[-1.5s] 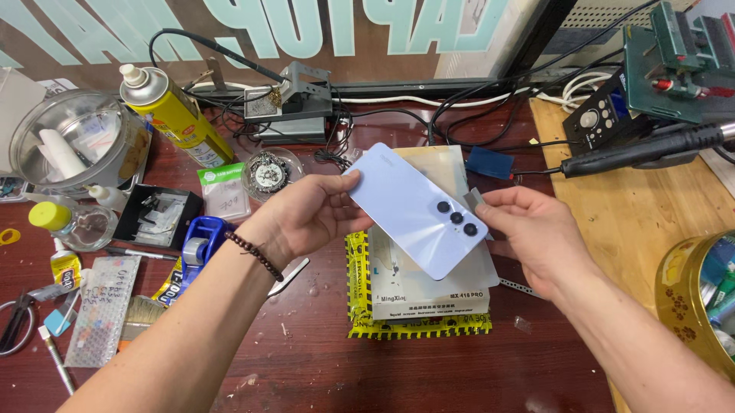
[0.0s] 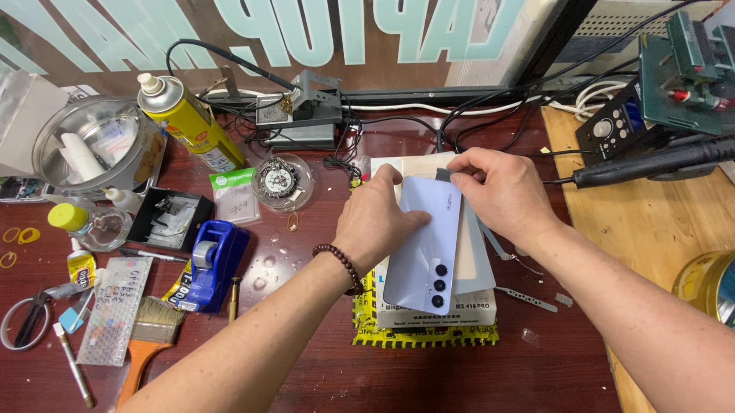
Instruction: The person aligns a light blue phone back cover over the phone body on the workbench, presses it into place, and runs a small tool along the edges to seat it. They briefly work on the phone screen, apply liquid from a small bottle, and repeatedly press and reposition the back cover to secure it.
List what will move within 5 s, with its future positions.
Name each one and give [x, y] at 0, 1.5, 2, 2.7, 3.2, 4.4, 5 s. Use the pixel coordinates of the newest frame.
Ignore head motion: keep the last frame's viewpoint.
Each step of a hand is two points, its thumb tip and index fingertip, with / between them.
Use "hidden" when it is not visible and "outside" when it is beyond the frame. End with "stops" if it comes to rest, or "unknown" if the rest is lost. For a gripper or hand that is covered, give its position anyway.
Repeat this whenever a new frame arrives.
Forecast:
light blue smartphone: [424, 244] [422, 245] [422, 246] [422, 245] [422, 244] [422, 245] [413, 209]
small metal razor blade: [444, 176] [430, 177] [434, 176] [451, 179] [451, 178] [452, 178] [474, 219]
left hand: [425, 220]/[393, 179] [422, 224]/[400, 178] [423, 225]/[400, 178] [423, 223]/[400, 177] [422, 223]/[399, 177] [421, 221]/[388, 196] [381, 185]/[388, 177]
right hand: [457, 178]/[455, 167] [439, 179]/[439, 170] [446, 180]/[443, 170] [460, 180]/[457, 168] [459, 180]/[456, 169] [466, 182]/[463, 174] [486, 227]/[481, 222]

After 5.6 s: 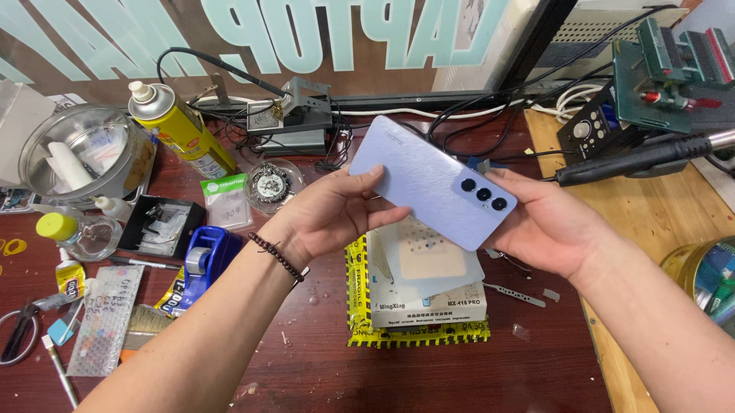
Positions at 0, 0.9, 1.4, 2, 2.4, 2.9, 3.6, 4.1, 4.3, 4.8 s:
light blue smartphone: [432, 184] [436, 249] [436, 253] [434, 243] [434, 243] [434, 241] [426, 241] stops
small metal razor blade: [465, 232] [467, 257] [477, 248] [480, 246] [435, 248] [431, 239] [435, 231] stops
left hand: [378, 164]/[396, 163] [408, 198]/[407, 185] [392, 193]/[373, 177] [388, 179]/[375, 167] [385, 190]/[378, 171] [404, 212]/[403, 188] [410, 211]/[404, 185] [413, 218]/[409, 195] stops
right hand: [497, 170]/[470, 171] [472, 265]/[469, 261] [483, 253]/[480, 252] [481, 255]/[479, 250] [433, 251]/[443, 244] [433, 243]/[441, 236] [434, 237]/[442, 232] [440, 239]/[448, 235] [440, 240]/[445, 233] [436, 239]/[441, 229]

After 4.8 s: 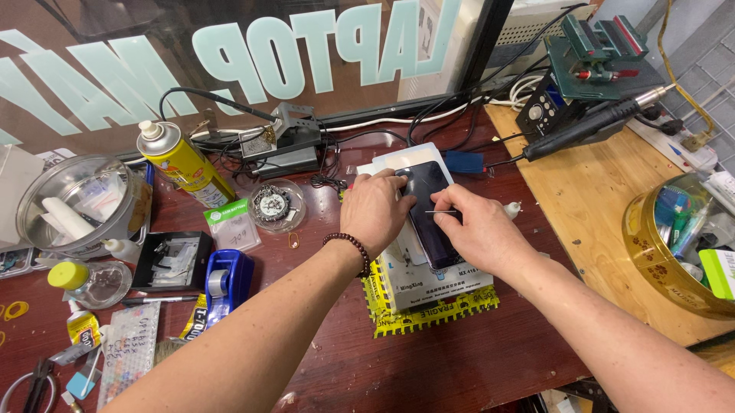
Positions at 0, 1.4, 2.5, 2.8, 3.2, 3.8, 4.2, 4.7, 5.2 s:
left hand: [412, 202]/[405, 184] [410, 201]/[402, 185] [420, 226]/[406, 183] stops
right hand: [438, 214]/[439, 206] [435, 215]/[440, 209] [451, 210]/[455, 207] [450, 215]/[456, 213] stops

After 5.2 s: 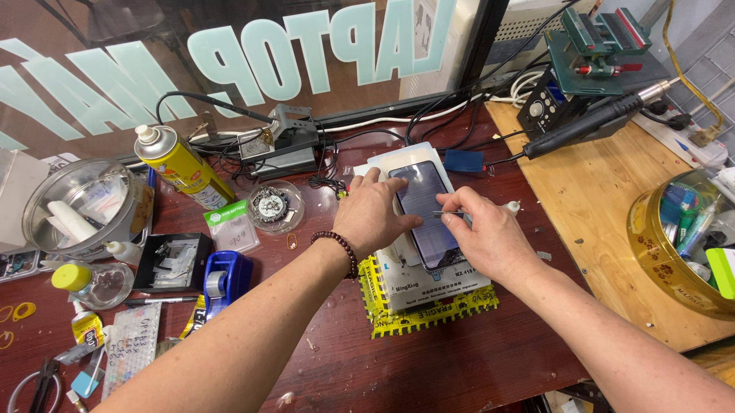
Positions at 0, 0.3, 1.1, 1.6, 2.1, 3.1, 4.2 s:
light blue smartphone: [427, 215] [433, 217] [444, 221] [420, 215] [419, 176] [419, 209] [417, 210]
small metal razor blade: [446, 212] [522, 221] [526, 274] [465, 230] [485, 148] [412, 181] [408, 184]
left hand: [419, 228]/[403, 183] [418, 228]/[406, 184] [431, 195]/[408, 175] [425, 156]/[401, 159] [382, 177]/[368, 150] [371, 200]/[370, 199] [378, 205]/[378, 208]
right hand: [446, 217]/[453, 215] [521, 227]/[521, 224] [517, 278]/[512, 276] [477, 230]/[473, 234] [496, 152]/[494, 154] [419, 181]/[412, 171] [415, 182]/[411, 175]

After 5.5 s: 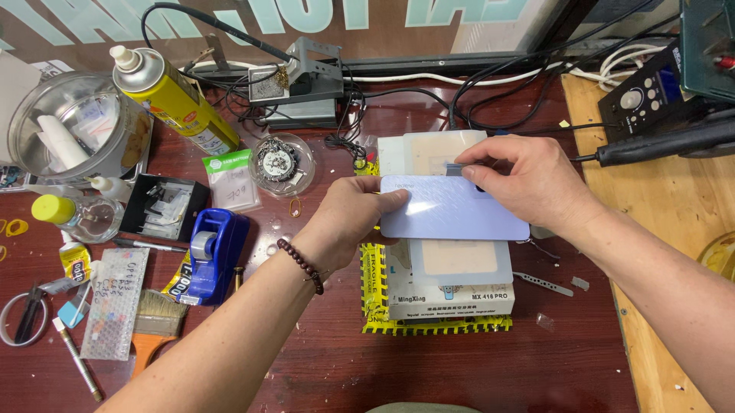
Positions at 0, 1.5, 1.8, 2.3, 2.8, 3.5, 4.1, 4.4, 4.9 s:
small translucent dropper bottle: [553, 227] [553, 227] [553, 227] [553, 227] [560, 186] [513, 191] [517, 189] [580, 185] [557, 212]
right hand: [469, 173]/[461, 159] [461, 175]/[455, 165] [449, 172]/[444, 162] [574, 242]/[584, 201] [545, 207]/[557, 176] [500, 201]/[510, 174] [516, 196]/[528, 160] [573, 188]/[587, 171] [580, 180]/[595, 151]

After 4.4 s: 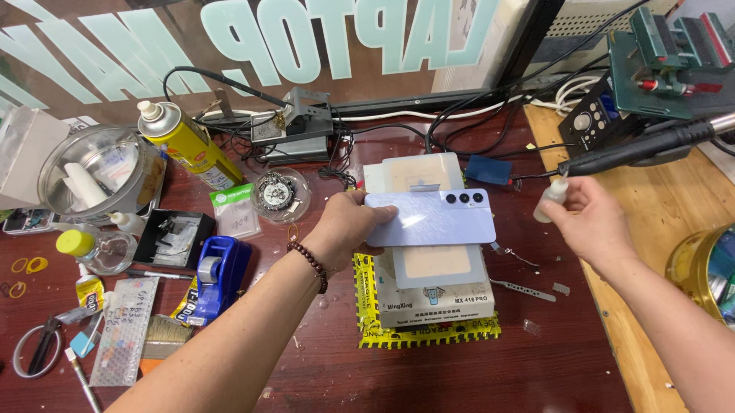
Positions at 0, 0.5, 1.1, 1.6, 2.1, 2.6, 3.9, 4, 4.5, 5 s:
small metal razor blade: [425, 188] [425, 188] [414, 187] [393, 186] [385, 188] [381, 188] [381, 186] [392, 185] [428, 184] [435, 185]
small translucent dropper bottle: [551, 200] [528, 221] stops
right hand: [545, 203]/[556, 187] [546, 194]/[554, 167] [424, 188]/[423, 182] [406, 189]/[404, 182] [399, 189]/[399, 185] [394, 190]/[396, 184] [393, 189]/[400, 183] [401, 189]/[407, 182] [439, 187]/[443, 181] [483, 186]/[458, 162]

